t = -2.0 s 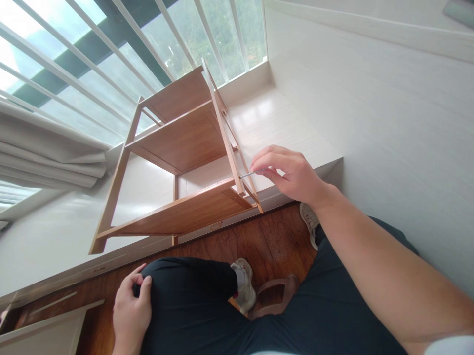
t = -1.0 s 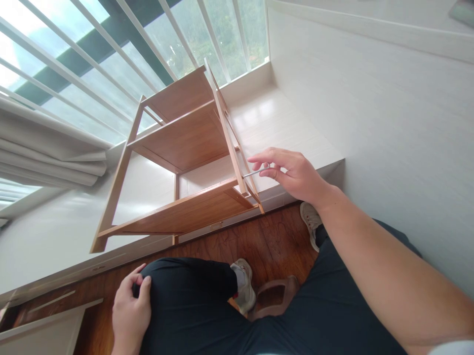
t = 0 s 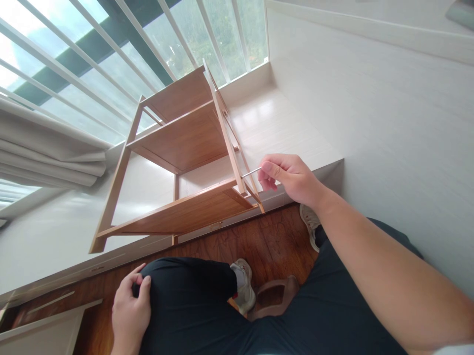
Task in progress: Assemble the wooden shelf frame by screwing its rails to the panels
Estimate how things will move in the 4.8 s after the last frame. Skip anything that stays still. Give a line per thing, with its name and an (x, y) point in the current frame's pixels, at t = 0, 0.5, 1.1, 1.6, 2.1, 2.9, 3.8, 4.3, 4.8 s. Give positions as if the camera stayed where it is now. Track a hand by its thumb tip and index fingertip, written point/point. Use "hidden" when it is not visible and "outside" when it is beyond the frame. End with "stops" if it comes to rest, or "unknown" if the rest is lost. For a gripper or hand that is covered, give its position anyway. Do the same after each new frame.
right hand: (260, 167)/(263, 183) (261, 167)/(268, 178) (264, 174)/(262, 179) (264, 172)/(257, 177) (260, 173)/(251, 165) (258, 170)/(251, 164) (257, 170)/(256, 174) stops

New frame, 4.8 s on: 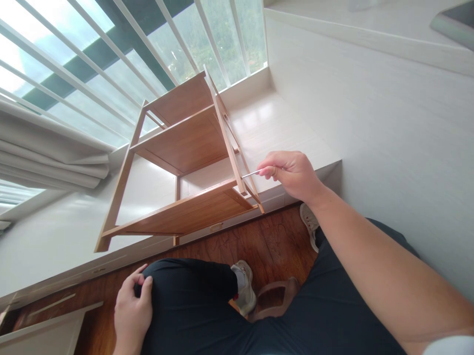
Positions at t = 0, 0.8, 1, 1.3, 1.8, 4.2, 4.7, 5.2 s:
right hand: (257, 173)/(257, 176) (258, 176)/(264, 183) (263, 179)/(269, 187) (255, 179)/(264, 192) (238, 192)/(236, 176) (283, 221)/(282, 223) (274, 221)/(276, 219) (264, 233)/(267, 227)

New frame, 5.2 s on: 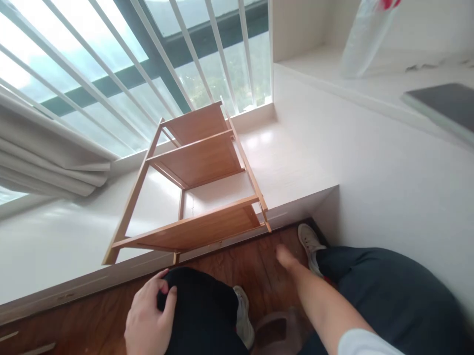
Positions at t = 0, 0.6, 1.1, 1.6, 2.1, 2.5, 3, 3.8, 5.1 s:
metal hex key: hidden (254, 254) (274, 190) (275, 192) (275, 192) (272, 192) stops
left hand: (169, 286)/(165, 295) (169, 282)/(165, 288) (168, 278)/(165, 284) (171, 275)/(165, 283) (171, 275)/(165, 284) (170, 275)/(165, 286) stops
right hand: (267, 254)/(270, 247) (275, 238)/(262, 241) (285, 172)/(278, 175) (288, 175)/(279, 177) (291, 182)/(279, 180) (280, 189)/(271, 184) (279, 188)/(274, 192) stops

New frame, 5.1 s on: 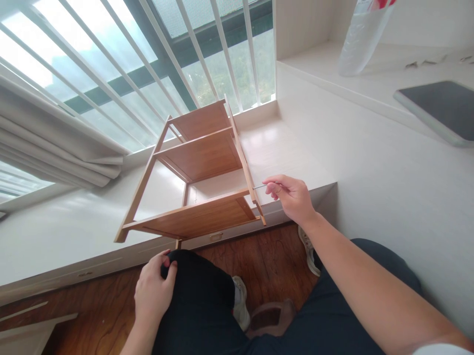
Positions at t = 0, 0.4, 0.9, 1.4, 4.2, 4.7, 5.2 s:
right hand: (268, 184)/(263, 186) (271, 185)/(262, 185) (268, 185)/(261, 184) (267, 184)/(262, 190) (466, 66)/(462, 66) (465, 49)/outside unknown

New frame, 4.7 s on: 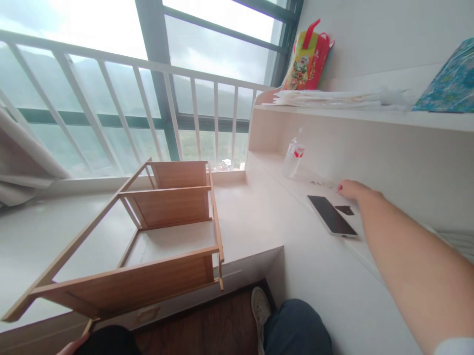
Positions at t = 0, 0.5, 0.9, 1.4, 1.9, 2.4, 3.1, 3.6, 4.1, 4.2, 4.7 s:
small metal screw: hidden hidden (281, 245) (247, 275) (228, 292) (226, 281) hidden hidden hidden hidden hidden

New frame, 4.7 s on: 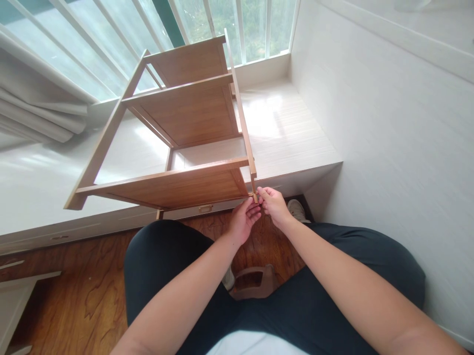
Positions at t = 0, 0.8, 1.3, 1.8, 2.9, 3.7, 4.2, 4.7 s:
metal hex key: hidden (270, 204) (268, 206) (267, 209) (263, 191) stops
left hand: (253, 196)/(256, 200) (273, 210)/(267, 213) (269, 209)/(269, 215) (266, 207)/(266, 212) (255, 194)/(257, 196) (254, 192)/(255, 198) stops
right hand: (257, 186)/(261, 196) (269, 193)/(273, 193) (267, 199)/(271, 193) (266, 206)/(272, 208) (264, 185)/(267, 191) (263, 190)/(265, 193) (267, 193)/(264, 190) (270, 192)/(266, 191)

